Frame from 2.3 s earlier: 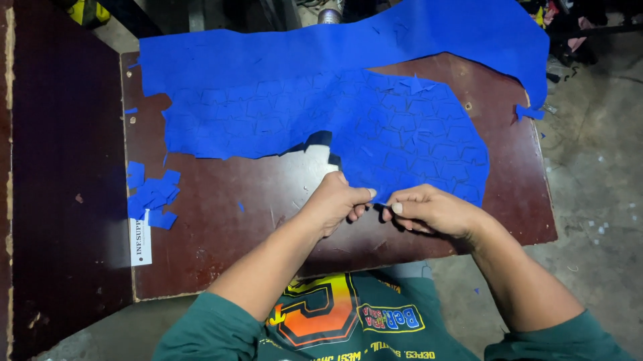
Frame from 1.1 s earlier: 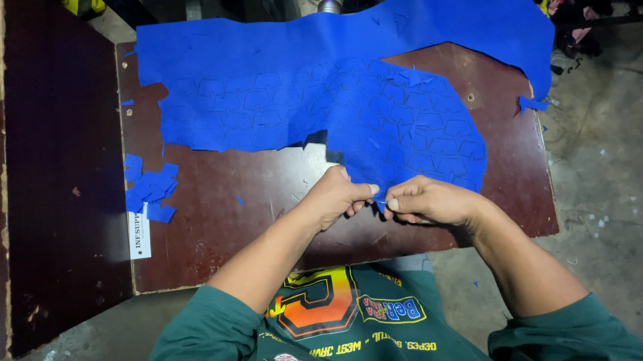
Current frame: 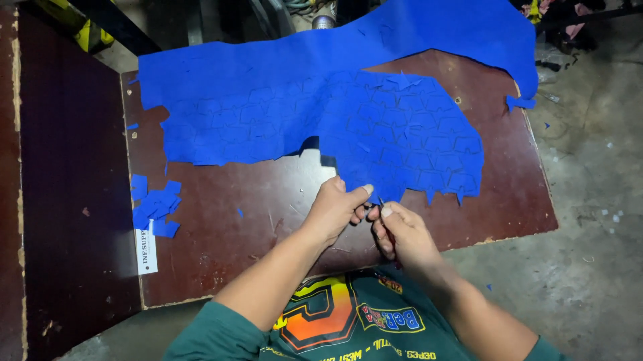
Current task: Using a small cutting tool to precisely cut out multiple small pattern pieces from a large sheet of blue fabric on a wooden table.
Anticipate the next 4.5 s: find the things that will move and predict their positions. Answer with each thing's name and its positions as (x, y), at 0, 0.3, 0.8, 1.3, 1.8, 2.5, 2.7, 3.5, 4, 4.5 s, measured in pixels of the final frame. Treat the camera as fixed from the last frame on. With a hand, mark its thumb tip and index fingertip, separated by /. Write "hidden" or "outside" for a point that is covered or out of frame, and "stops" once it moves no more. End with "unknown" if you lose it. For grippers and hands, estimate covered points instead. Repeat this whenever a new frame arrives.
small thread snips: (386, 217) (386, 216) (386, 214) (386, 212) (387, 210) (386, 210) (386, 209) (386, 211) (403, 183) (373, 217)
left hand: (369, 193)/(366, 201) (371, 191)/(368, 202) (372, 191)/(369, 202) (373, 192)/(371, 205) (371, 194)/(367, 208) (373, 196)/(369, 211) (375, 195)/(368, 210) (374, 199)/(369, 212) (359, 203)/(360, 211) (337, 203)/(339, 206)
right hand: (385, 208)/(370, 216) (385, 206)/(371, 216) (385, 206)/(371, 219) (386, 205)/(373, 217) (384, 205)/(373, 221) (384, 202)/(376, 222) (384, 201)/(377, 222) (383, 201)/(378, 226) (404, 174)/(390, 174) (376, 217)/(362, 222)

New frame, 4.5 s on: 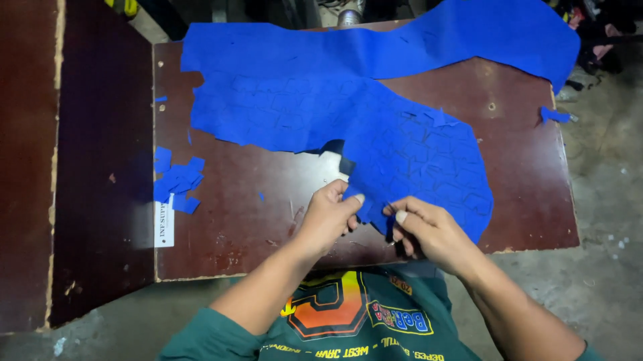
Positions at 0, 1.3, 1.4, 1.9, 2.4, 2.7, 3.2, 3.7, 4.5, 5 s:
large blue fabric sheet: (366, 98) (354, 100) (353, 101) (350, 101) (351, 101) (350, 100) (353, 101) stops
small thread snips: (395, 215) (370, 210) (370, 210) (368, 211) (369, 210) (367, 208) (366, 207) (363, 205) (361, 204) (368, 207)
left hand: (360, 197)/(361, 201) (349, 210)/(353, 209) (345, 210)/(349, 209) (348, 210)/(348, 212) (345, 205)/(347, 216) (346, 204)/(348, 217) (348, 208)/(349, 219) (350, 210)/(348, 223) (349, 211)/(347, 224) (345, 213)/(344, 221)
right hand: (399, 215)/(383, 219) (367, 207)/(363, 228) (367, 207)/(366, 229) (367, 210)/(366, 227) (369, 210)/(364, 225) (366, 209)/(362, 223) (366, 207)/(363, 222) (366, 206)/(361, 218) (362, 206)/(354, 216) (369, 206)/(361, 218)

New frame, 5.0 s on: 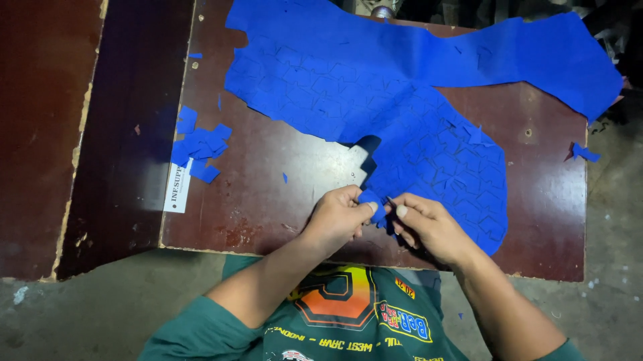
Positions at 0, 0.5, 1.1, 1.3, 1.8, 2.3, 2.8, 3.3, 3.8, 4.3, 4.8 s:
large blue fabric sheet: (406, 101) (401, 102) (428, 106) (446, 117) (437, 117) stops
small thread snips: (395, 208) (389, 207) (397, 179) (390, 192) (378, 195) stops
small blue fabric pattern piece: hidden (369, 208) (377, 171) (380, 177) (361, 184) stops
left hand: (371, 210)/(369, 218) (367, 210)/(372, 210) (367, 177)/(370, 179) (373, 175)/(376, 175) (358, 186)/(363, 188) (356, 182)/(361, 187) (355, 184)/(361, 188) stops
right hand: (396, 208)/(384, 217) (391, 207)/(393, 222) (400, 178)/(387, 180) (392, 192)/(379, 196) (379, 196)/(368, 206) stops

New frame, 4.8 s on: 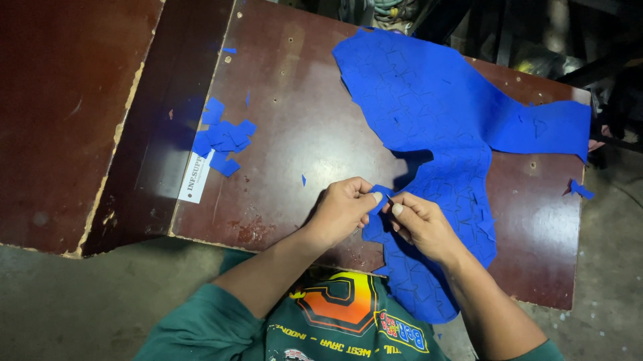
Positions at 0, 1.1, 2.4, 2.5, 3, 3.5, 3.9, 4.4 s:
large blue fabric sheet: (458, 139) (458, 138) (443, 147) (439, 146) (408, 151) (402, 149) stops
small thread snips: (392, 205) (388, 201) (406, 225) (415, 232) (465, 180) (415, 198) (418, 200) (416, 213)
small blue fabric pattern piece: (380, 196) (378, 200) hidden hidden hidden (384, 199) (391, 185) (389, 182)
left hand: (374, 197)/(377, 199) (376, 203)/(377, 207) (433, 198)/(425, 197) (416, 176)/(417, 170) (375, 183)/(377, 183) (385, 204)/(390, 195) (392, 183)/(391, 184) (389, 180)/(388, 180)
right hand: (395, 208)/(386, 216) (390, 202)/(382, 211) (406, 234)/(410, 221) (415, 238)/(411, 222) (459, 188)/(467, 168) (395, 200)/(398, 191) (403, 185)/(403, 183) (417, 203)/(399, 194)

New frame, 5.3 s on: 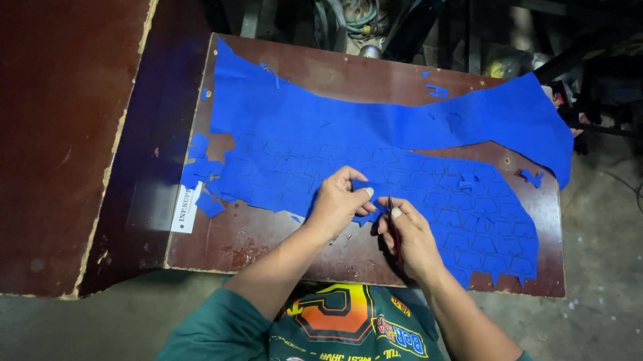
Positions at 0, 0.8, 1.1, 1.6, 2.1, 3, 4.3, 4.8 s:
small thread snips: (395, 229) (388, 218) (389, 218) (389, 218) (390, 216) (402, 202) (386, 222) (386, 221)
small blue fabric pattern piece: (366, 191) (376, 196) (378, 198) (378, 199) (379, 200) (375, 193) (371, 190) (372, 189)
left hand: (370, 191)/(369, 182) (373, 191)/(369, 194) (377, 194)/(373, 198) (378, 196)/(375, 201) (377, 199)/(376, 203) (378, 196)/(373, 196) (371, 192)/(372, 190) (372, 191)/(372, 191)
right hand: (393, 211)/(378, 201) (392, 205)/(377, 200) (392, 204)/(375, 204) (389, 202)/(374, 199) (392, 203)/(379, 201) (389, 192)/(395, 182) (386, 210)/(373, 211) (385, 210)/(372, 210)

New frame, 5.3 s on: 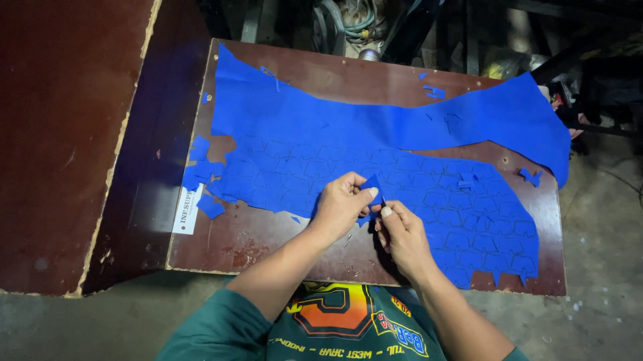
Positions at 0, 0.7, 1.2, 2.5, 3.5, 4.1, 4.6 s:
small thread snips: (386, 220) (385, 219) (384, 216) (402, 199) (385, 219) stops
small blue fabric pattern piece: (372, 190) (372, 189) (373, 192) (377, 203) (379, 194) stops
left hand: (372, 191)/(372, 191) (372, 192)/(371, 191) (375, 196)/(375, 194) (374, 211)/(381, 186) (370, 196)/(375, 198) stops
right hand: (385, 209)/(373, 210) (385, 209)/(373, 212) (385, 211)/(373, 213) (383, 200)/(387, 188) (386, 214)/(372, 215) stops

